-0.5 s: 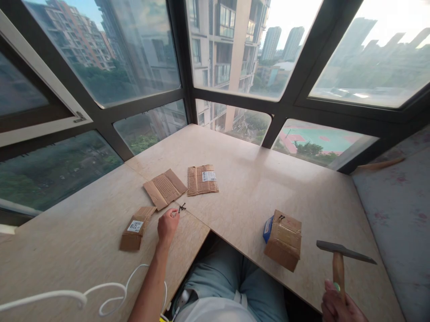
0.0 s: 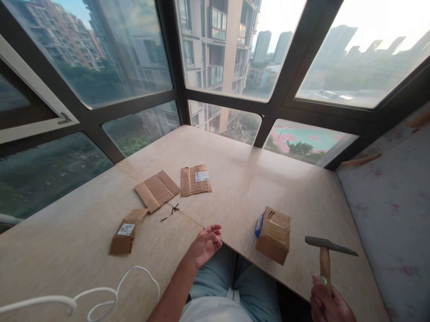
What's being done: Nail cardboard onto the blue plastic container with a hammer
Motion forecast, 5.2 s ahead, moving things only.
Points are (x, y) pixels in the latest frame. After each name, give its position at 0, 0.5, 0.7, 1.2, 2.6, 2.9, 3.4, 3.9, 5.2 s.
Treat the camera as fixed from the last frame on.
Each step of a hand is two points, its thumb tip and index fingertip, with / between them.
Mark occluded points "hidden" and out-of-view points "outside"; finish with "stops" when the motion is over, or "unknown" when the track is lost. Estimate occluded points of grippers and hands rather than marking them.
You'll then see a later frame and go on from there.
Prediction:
hammer with wooden handle: (326, 267) (339, 276) (344, 281) (340, 286) (343, 304) (340, 302) (334, 299) (331, 297) (330, 300)
black nail: (218, 234) (239, 231) (243, 225) (254, 209) (262, 201) (266, 206) (254, 201) (258, 200) (269, 209)
left hand: (219, 239)/(218, 227) (242, 232)/(235, 225) (243, 227)/(240, 221) (254, 206)/(254, 207) (270, 204)/(266, 207) (272, 204)/(267, 206) (255, 200)/(257, 199) (261, 200)/(258, 200) (269, 210)/(270, 206)

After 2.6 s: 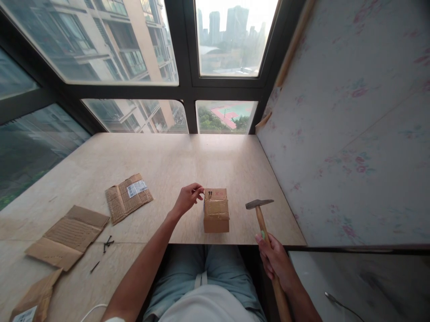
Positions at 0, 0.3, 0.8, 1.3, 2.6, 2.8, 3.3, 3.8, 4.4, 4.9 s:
hammer with wooden handle: (266, 240) (264, 240) (262, 239) (260, 239) (259, 242) (259, 242) (255, 227) (231, 212) (226, 211) (226, 211)
black nail: (198, 190) (202, 192) (193, 192) (195, 190) (207, 193) stops
left hand: (204, 189)/(203, 193) (205, 188)/(204, 191) (194, 191)/(195, 188) (196, 189)/(196, 189) (207, 194)/(208, 190) stops
right hand: (256, 235)/(262, 245) (255, 235)/(260, 245) (251, 235)/(257, 245) (250, 236)/(257, 246) (249, 236)/(254, 246) (249, 236)/(254, 246) (246, 223)/(251, 234) (224, 212)/(228, 220) (221, 212)/(221, 217) (222, 213)/(224, 219)

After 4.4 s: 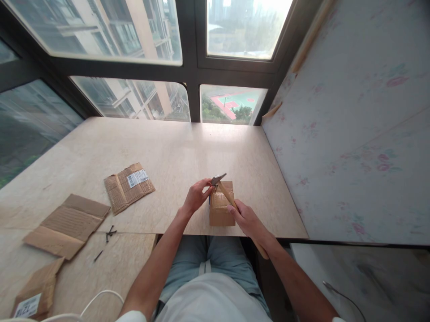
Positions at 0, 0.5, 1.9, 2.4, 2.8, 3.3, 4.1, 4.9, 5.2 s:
hammer with wooden handle: (234, 205) (234, 205) (237, 203) (236, 206) (233, 207) (232, 206) (242, 203) (241, 203) (238, 202)
right hand: (229, 206)/(228, 210) (230, 206)/(231, 213) (227, 207)/(230, 201) (232, 206)/(228, 209) (229, 209)/(226, 212) (228, 208)/(227, 211) (233, 201)/(234, 200) stops

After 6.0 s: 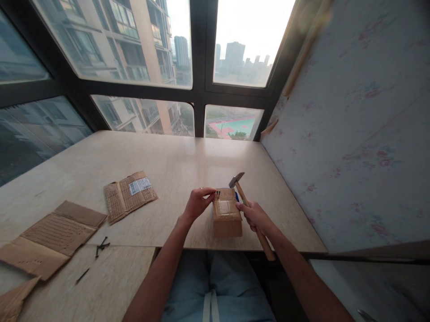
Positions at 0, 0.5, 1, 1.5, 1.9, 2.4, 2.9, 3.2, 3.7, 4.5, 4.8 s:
hammer with wooden handle: (247, 206) (253, 203) (237, 211) (239, 210) (242, 211) (242, 211) (241, 210) (241, 210) (243, 210) (240, 209) (235, 209)
left hand: (215, 194)/(218, 192) (215, 195)/(217, 183) (215, 195)/(216, 182) (215, 195)/(216, 184) (214, 194)/(215, 188) (218, 194)/(218, 190) stops
right hand: (236, 203)/(243, 208) (243, 199)/(249, 209) (228, 214)/(233, 222) (231, 211)/(234, 219) (232, 211)/(235, 217) (231, 211)/(233, 216) (232, 210)/(235, 216) (232, 211)/(235, 216) (233, 210)/(236, 216) (232, 209)/(235, 217) (227, 208)/(231, 217)

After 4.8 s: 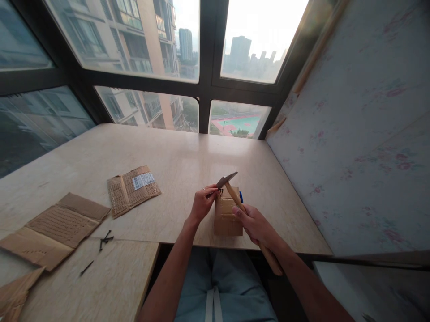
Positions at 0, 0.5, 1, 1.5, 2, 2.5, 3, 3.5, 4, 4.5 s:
hammer with wooden handle: (241, 207) (240, 210) (243, 208) (242, 210) (241, 209) (248, 209) (251, 209) (269, 224) (272, 224) (275, 224)
black nail: (87, 267) (87, 267) (87, 267) (87, 267) (87, 267) (87, 267) (87, 267) (87, 267) (81, 274) (96, 261)
left hand: (218, 191)/(220, 190) (218, 192)/(221, 190) (219, 192)/(222, 191) (219, 192)/(223, 192) (220, 193)/(223, 192) (220, 194)/(223, 191) (215, 197)/(215, 187) (145, 221)/(143, 215) (83, 276)/(85, 270) (102, 260)/(105, 258)
right hand: (233, 207)/(237, 216) (232, 209)/(236, 218) (235, 207)/(238, 216) (234, 211)/(238, 219) (235, 210)/(239, 219) (239, 207)/(242, 216) (242, 205)/(248, 214) (261, 222)/(269, 236) unknown

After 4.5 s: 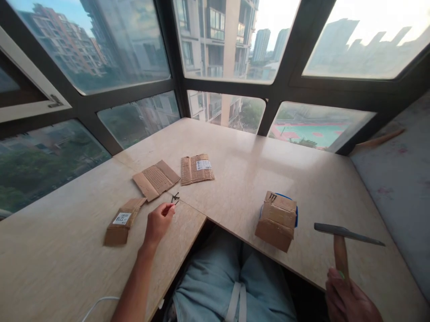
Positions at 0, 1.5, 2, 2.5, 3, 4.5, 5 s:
hammer with wooden handle: (341, 256) (340, 275) (331, 263) (322, 244) (300, 221) (315, 236) (309, 230)
black nail: (175, 204) (282, 190) (276, 190) (276, 189) (275, 189) (288, 195) (286, 193)
left hand: (174, 207)/(175, 206) (269, 191)/(274, 189) (268, 191)/(270, 186) (267, 192)/(270, 187) (267, 192)/(269, 186) (278, 198)/(282, 192) (277, 198)/(279, 184)
right hand: (326, 268)/(333, 291) (327, 264)/(329, 288) (320, 255)/(322, 276) (311, 236)/(310, 253) (292, 217)/(289, 229) (306, 227)/(303, 239) (300, 223)/(296, 235)

